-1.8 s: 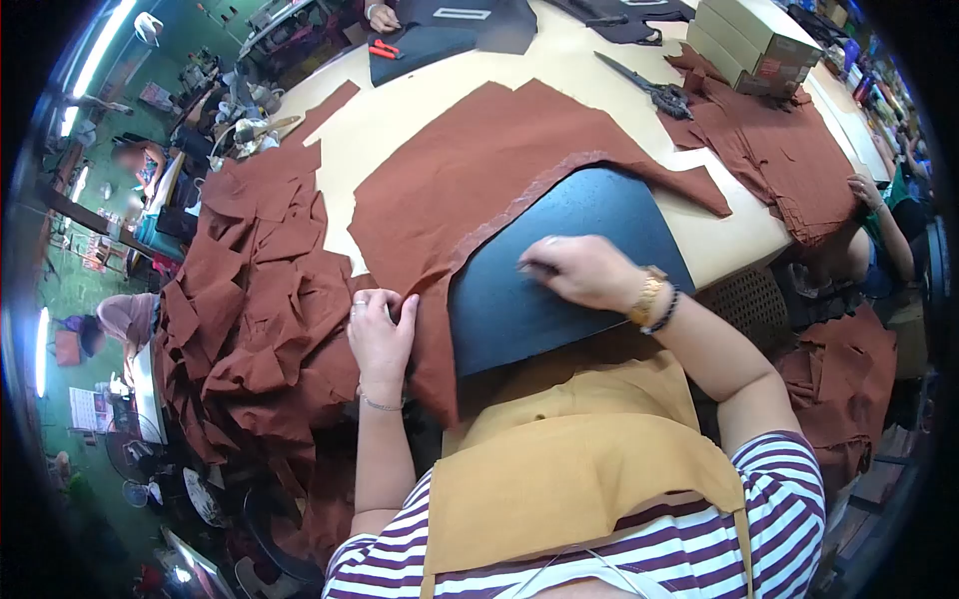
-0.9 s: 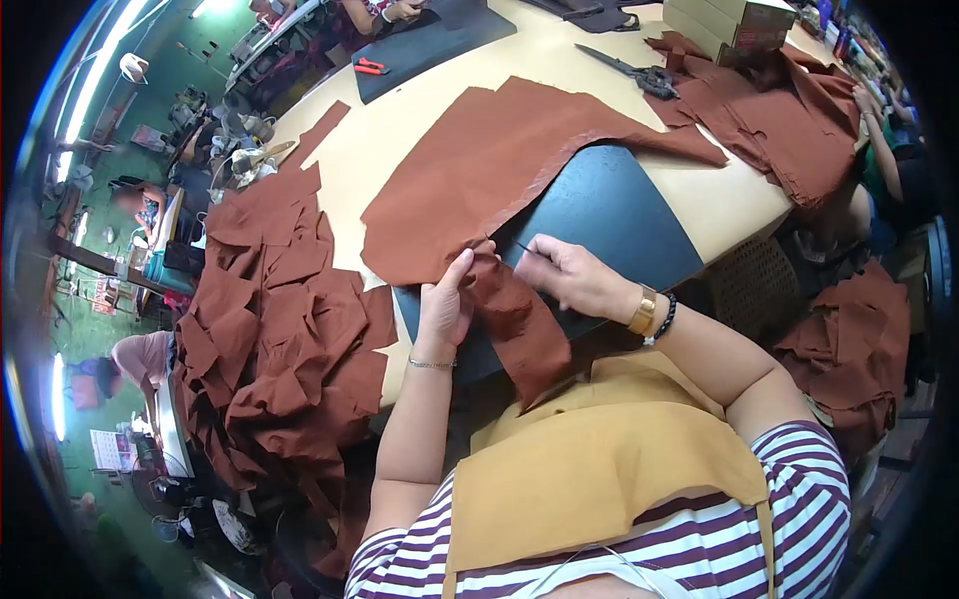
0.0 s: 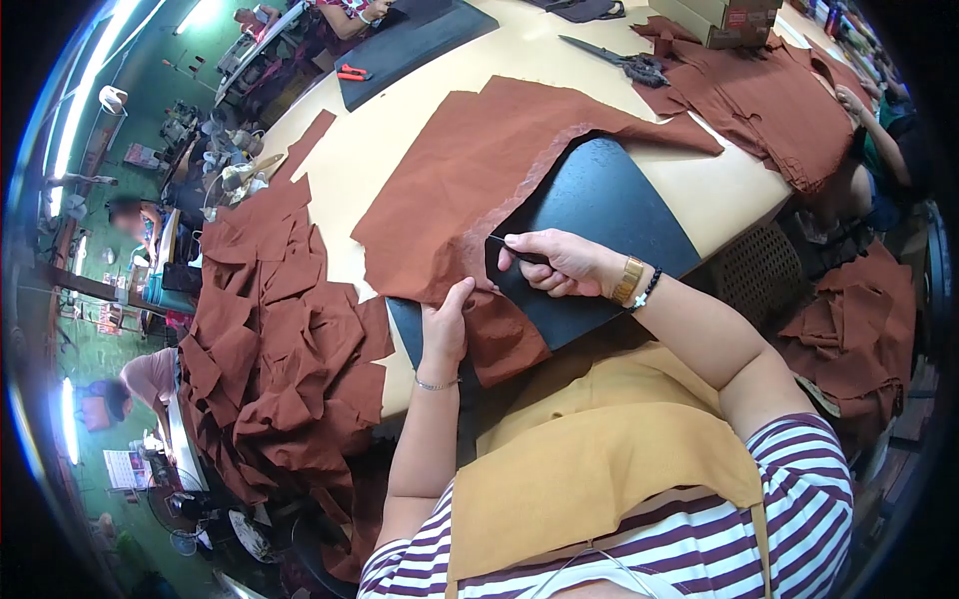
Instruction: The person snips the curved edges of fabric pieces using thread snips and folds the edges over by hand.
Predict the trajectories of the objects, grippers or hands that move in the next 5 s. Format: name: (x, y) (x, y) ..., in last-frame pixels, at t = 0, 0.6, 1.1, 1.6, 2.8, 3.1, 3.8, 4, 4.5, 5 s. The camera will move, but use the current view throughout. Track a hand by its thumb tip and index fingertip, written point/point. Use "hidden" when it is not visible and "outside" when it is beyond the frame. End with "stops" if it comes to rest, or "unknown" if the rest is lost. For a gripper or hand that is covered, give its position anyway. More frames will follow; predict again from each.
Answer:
rust-brown fabric piece with curved cutout: (472, 162) (469, 159) (467, 168) (417, 190) (416, 195) (411, 194) (403, 197) (406, 193) (440, 237) (423, 310)
black thread snips: (520, 250) (518, 261) (586, 224) (590, 213) (557, 194) (552, 194) (602, 136) (695, 134) (705, 148) (705, 148)
left hand: (466, 280)/(466, 265) (471, 285)/(468, 265) (480, 215)/(459, 174) (489, 221)/(476, 207) (497, 200)/(493, 199) (498, 200)/(494, 199) (505, 213)/(499, 202) (475, 294)/(473, 219) (466, 210)/(420, 164) (522, 301)/(489, 243)
right hand: (511, 235)/(506, 267) (503, 244)/(503, 273) (578, 206)/(566, 231) (580, 186)/(564, 214) (549, 175)/(540, 200) (542, 174)/(537, 198) (593, 146)/(597, 133) (683, 142)/(696, 131) (577, 222)/(567, 195) (630, 214)/(628, 199)

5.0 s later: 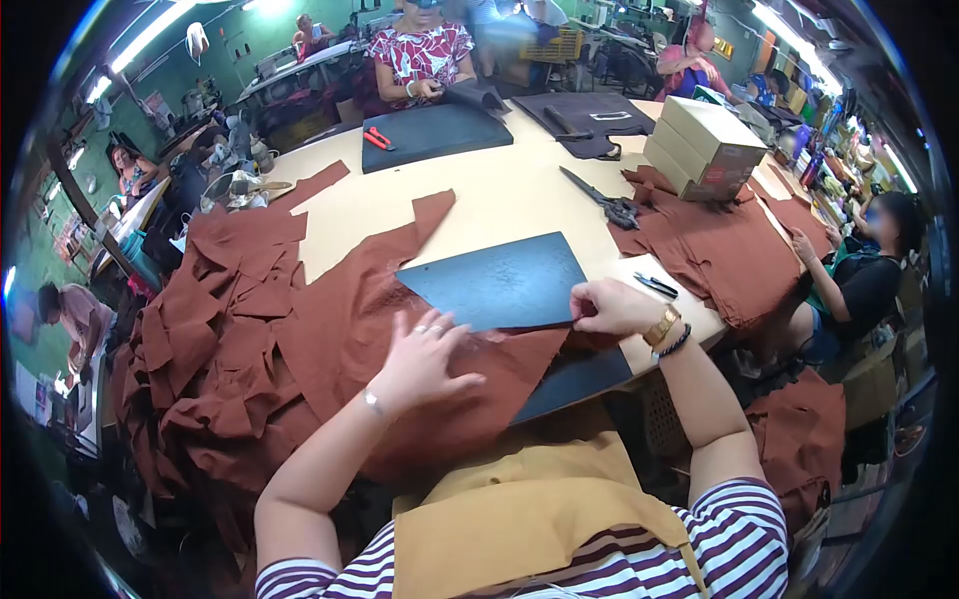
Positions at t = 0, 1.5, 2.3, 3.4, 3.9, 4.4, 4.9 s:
rust-brown fabric piece with curved cutout: (393, 367) (457, 388) (453, 379) (488, 362) (521, 376) stops
left hand: (479, 381)/(463, 327) (476, 323)/(496, 325) (458, 309)/(472, 306) (468, 403)/(453, 341) (499, 351)/(491, 314) (478, 340)/(485, 329) (481, 348)/(488, 336)
right hand: (582, 328)/(582, 316) (544, 333)/(529, 321) (519, 340)/(499, 318) (547, 295)/(553, 275) (538, 308)/(535, 293) (541, 317)/(532, 304) (529, 333)/(544, 289)

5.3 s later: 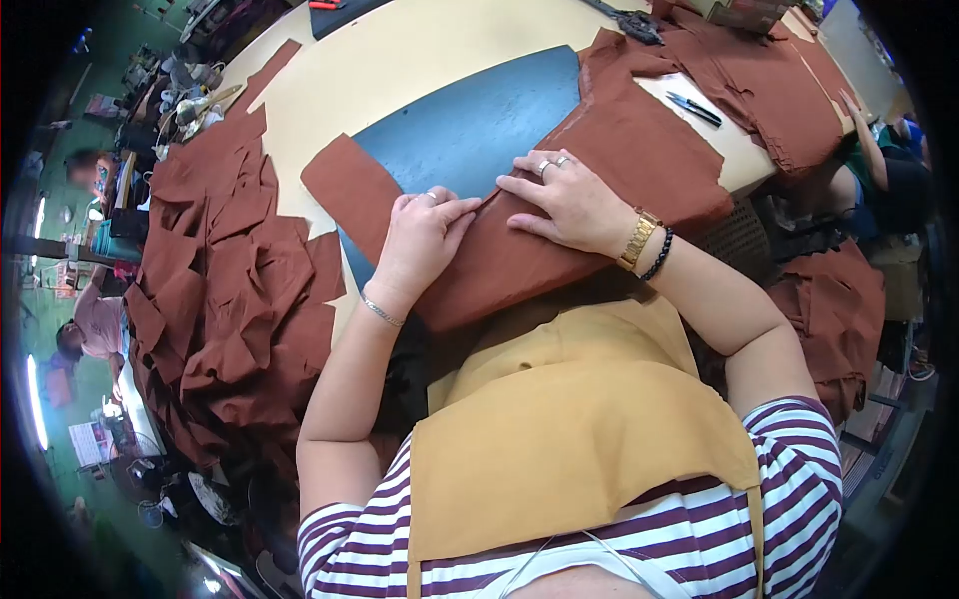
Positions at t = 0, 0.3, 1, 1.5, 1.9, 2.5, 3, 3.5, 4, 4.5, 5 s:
rust-brown fabric piece with curved cutout: (539, 252) (537, 262) (567, 200) (588, 191) (590, 188) (502, 235) (417, 274) (283, 583) (350, 475) stops
left hand: (467, 216)/(474, 203) (460, 221)/(469, 208) (427, 225)/(434, 221) (405, 220)/(409, 218) (400, 219)/(405, 216) (414, 287)/(372, 291) (271, 352)/(266, 335) outside (333, 442)/(331, 453) (188, 371)/(166, 368) (242, 255)/(234, 260)
right hand: (515, 223)/(509, 181) (500, 244)/(493, 194) (483, 265)/(469, 209) (468, 270)/(446, 213) (460, 276)/(436, 212) (487, 256)/(484, 198) (489, 190)/(482, 160) (519, 173)/(515, 148) stops

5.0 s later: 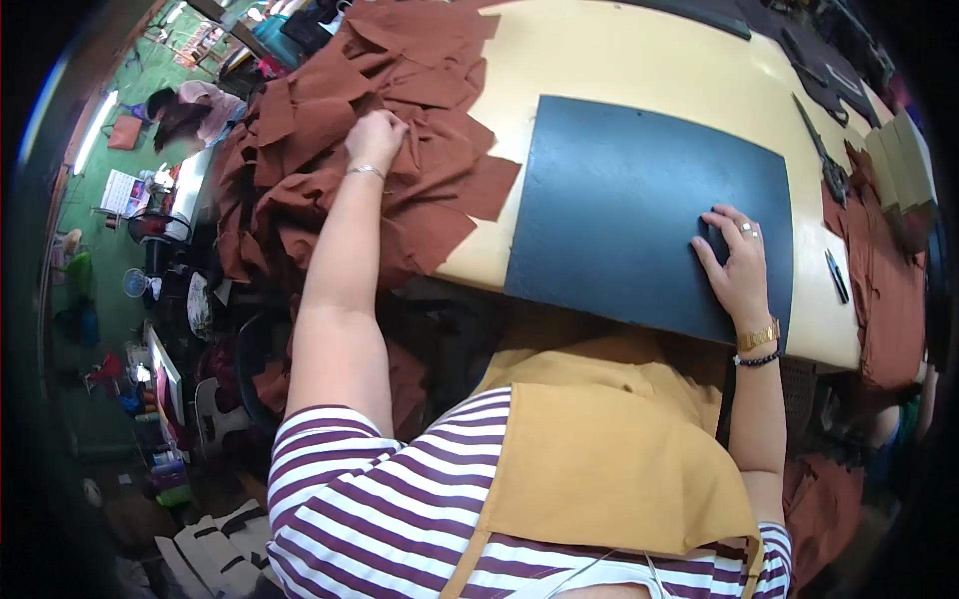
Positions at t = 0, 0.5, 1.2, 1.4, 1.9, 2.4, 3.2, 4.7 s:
rust-brown fabric piece with curved cutout: (382, 150) (356, 110) (332, 94) (388, 88) (627, 150) (734, 179) (721, 193) (729, 114)
crumpled rust-brown fabric piece: hidden hidden hidden hidden (531, 127) (631, 173) (402, 82) (492, 67)
left hand: (408, 125)/(395, 124) (337, 54)/(345, 61) (292, 65)/(288, 67) (367, 10)/(366, 11) (656, 279)/(666, 189) (576, 186)/(591, 170) (298, 100)/(287, 94) (579, 213)/(596, 201)
right hand: (703, 239)/(713, 219) (702, 239)/(712, 219) (701, 240)/(712, 220) (701, 240)/(712, 220) (721, 232)/(735, 203) (796, 225)/(808, 215) (819, 242)/(829, 233) (728, 43)/(721, 19)

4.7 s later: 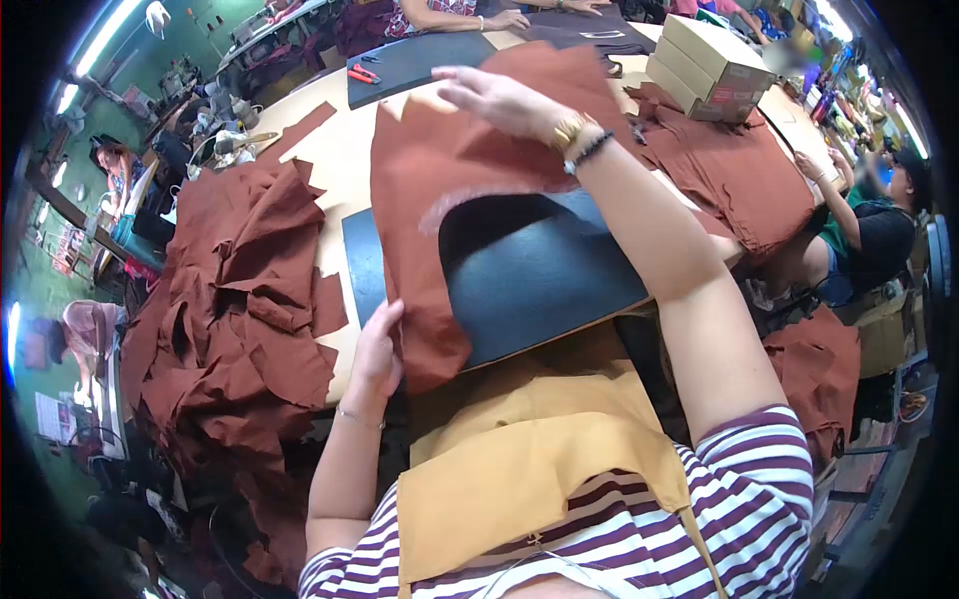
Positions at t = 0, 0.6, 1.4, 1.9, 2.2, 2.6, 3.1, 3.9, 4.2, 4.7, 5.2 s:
rust-brown fabric piece with curved cutout: (472, 153) (470, 158) (441, 182) (441, 182) (441, 184) (445, 184) (443, 183) (442, 187) (440, 188) (440, 192) (457, 168)
black thread snips: hidden (655, 197) (592, 209) (526, 223) (481, 272) (475, 264) (478, 268) (478, 270) (474, 271) (501, 273) (583, 242)
left hand: (397, 302)/(410, 284) (421, 234)/(419, 233) (356, 287)/(339, 262) (412, 280)/(407, 267) (414, 287)/(413, 267) (415, 290)/(415, 270) (414, 289)/(412, 269) (415, 288)/(412, 269) (414, 287)/(411, 266) (405, 300)/(384, 275) (481, 235)/(467, 201)
right hand: (444, 97)/(439, 78) (656, 201)/(656, 190) (550, 178)/(557, 176) (517, 185)/(501, 211) (461, 248)/(452, 273) (460, 244)/(452, 268) (462, 247)/(456, 274) (466, 253)/(460, 277) (459, 250)/(451, 275) (488, 254)/(480, 277) (570, 209)/(555, 225)

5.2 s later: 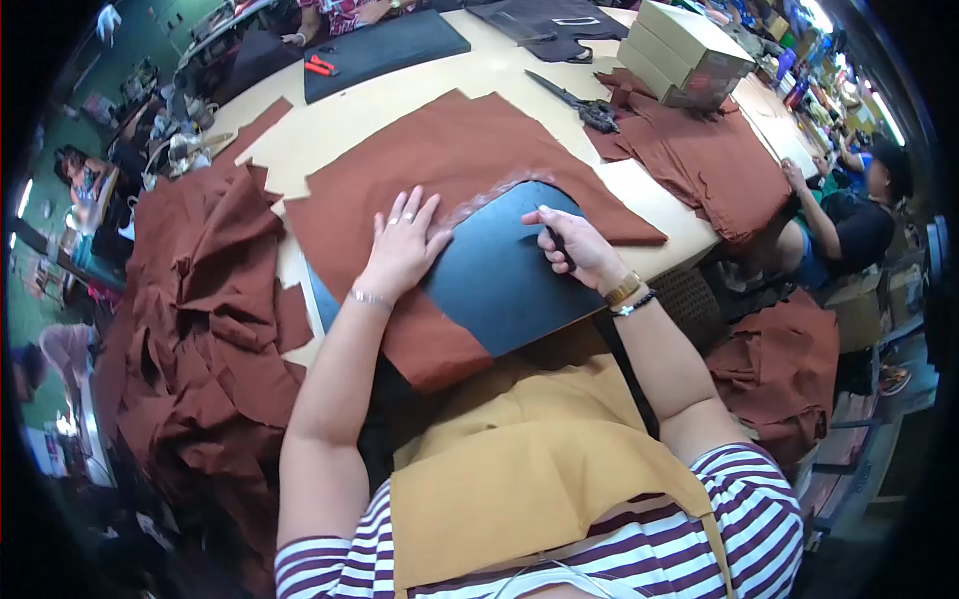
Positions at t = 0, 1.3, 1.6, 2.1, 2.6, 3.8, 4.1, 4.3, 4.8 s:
rust-brown fabric piece with curved cutout: (420, 165) (390, 174) (392, 170) (391, 172) (389, 187) (417, 293) (414, 301) (431, 313) (424, 275)
black thread snips: (557, 241) (473, 214) (472, 213) (470, 216) (609, 167) (633, 180) (633, 180) hidden hidden
left hand: (447, 236)/(431, 199) (419, 212)/(414, 212) (420, 211)/(416, 212) (420, 212)/(418, 213) (392, 266)/(390, 223) (431, 316)/(415, 245) (432, 327)/(400, 258) (443, 345)/(408, 278) (531, 262)/(516, 240)
right hand: (543, 205)/(526, 222) (468, 195)/(451, 212) (466, 193)/(450, 209) (463, 193)/(447, 211) (594, 168)/(598, 168) (549, 287)/(548, 255) (575, 261)/(571, 249) (592, 200)/(581, 182) (587, 197)/(567, 175)

